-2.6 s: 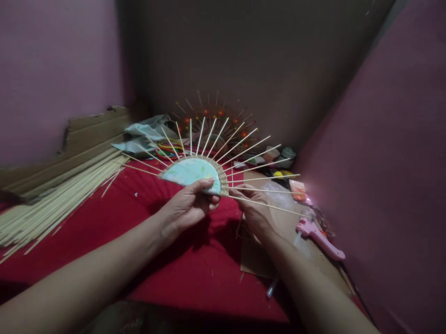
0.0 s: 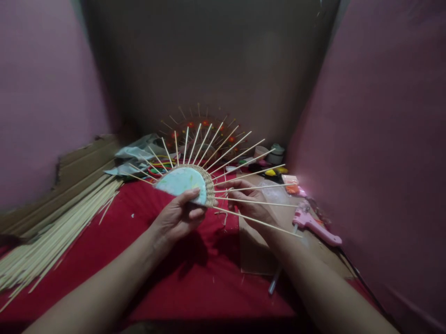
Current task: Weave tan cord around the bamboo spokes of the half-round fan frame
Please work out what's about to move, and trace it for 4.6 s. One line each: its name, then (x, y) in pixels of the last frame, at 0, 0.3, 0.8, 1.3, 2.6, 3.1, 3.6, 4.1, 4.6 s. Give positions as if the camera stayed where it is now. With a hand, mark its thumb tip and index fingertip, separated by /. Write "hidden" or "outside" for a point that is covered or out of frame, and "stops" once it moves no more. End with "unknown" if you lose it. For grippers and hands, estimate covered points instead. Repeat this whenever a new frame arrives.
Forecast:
tan cord: (226, 212) (223, 211) (228, 199) (232, 194) hidden (235, 191) (238, 192) (244, 188) (244, 190)
left hand: (200, 191)/(197, 194) (203, 194)/(200, 196) (207, 200)/(208, 203) (208, 200)/(201, 202) (208, 203)/(195, 207) (207, 202)/(196, 205) (207, 203)/(211, 197) (203, 199)/(200, 190) (203, 198)/(201, 187)
right hand: (230, 192)/(226, 186) (230, 195)/(233, 199) (222, 196)/(222, 198) (231, 190)/(230, 189) unknown

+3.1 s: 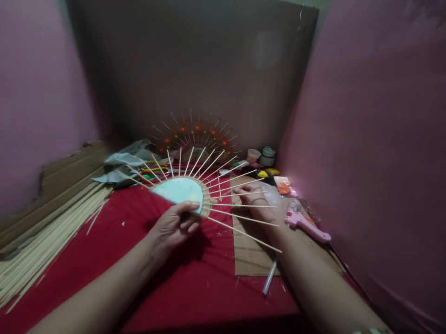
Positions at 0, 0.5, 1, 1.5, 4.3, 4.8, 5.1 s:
half-round fan frame with bamboo spokes: (180, 189) (184, 189) (178, 188) (177, 188) (170, 186) (186, 207) (197, 221)
tan cord: (229, 195) (231, 195) (237, 191) (237, 193) hidden hidden (195, 178)
left hand: (200, 206)/(189, 210) (200, 208)/(204, 201) (196, 203)/(194, 195) (196, 203)/(194, 192) (198, 193)/(199, 189) (212, 218)/(211, 215) unknown
right hand: (236, 190)/(237, 192) (239, 187)/(243, 189) (253, 181)/(253, 182) (255, 182)/(258, 183) (208, 203)/(203, 192) (226, 194)/(224, 190) (225, 196)/(222, 192)

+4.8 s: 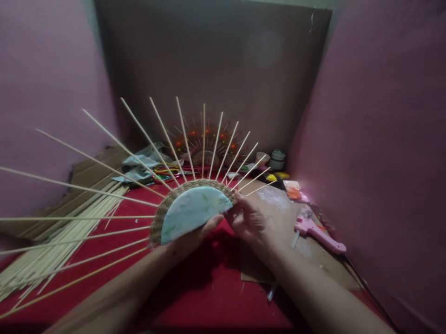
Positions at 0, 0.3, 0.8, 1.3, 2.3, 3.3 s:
half-round fan frame with bamboo spokes: (194, 207) (204, 221) (225, 233) (223, 240) (227, 232) (227, 245)
tan cord: hidden (203, 179) (210, 188) (209, 192) (204, 188) (197, 183)
right hand: (233, 195)/(231, 192) (231, 197)/(229, 194) (235, 196)/(235, 192) (231, 202)/(227, 196) (233, 198)/(233, 189) (224, 213)/(224, 206)

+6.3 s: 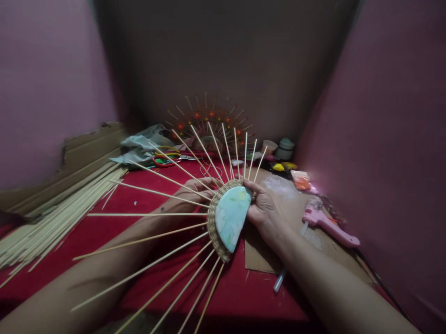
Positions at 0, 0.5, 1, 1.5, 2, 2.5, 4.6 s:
half-round fan frame with bamboo spokes: (229, 215) (220, 212) (230, 208) (235, 206) (235, 206) (236, 205) (241, 198)
tan cord: hidden hidden hidden (210, 171) (207, 170) (201, 167) (212, 172)
right hand: (241, 183)/(243, 179) (239, 189)/(236, 184) (234, 196)/(233, 189) (240, 196)/(236, 188) (239, 195)/(237, 188) (237, 195)/(234, 187) (247, 189)/(246, 180)

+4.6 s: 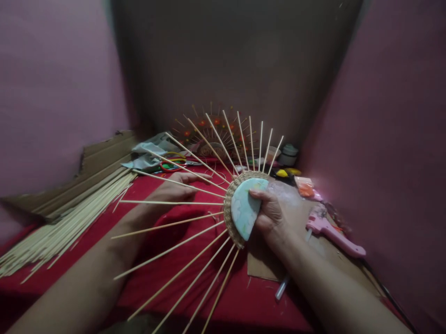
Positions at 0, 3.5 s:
left hand: (200, 196)/(210, 180) (205, 189)/(205, 189)

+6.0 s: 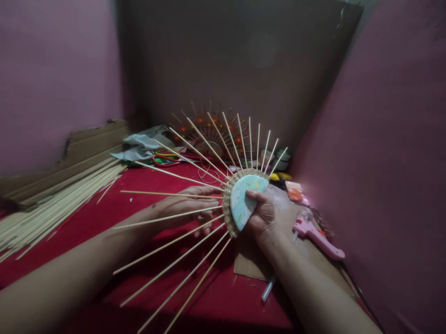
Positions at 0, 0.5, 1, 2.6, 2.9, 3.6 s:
left hand: (217, 205)/(226, 199) (210, 208)/(216, 208) unknown

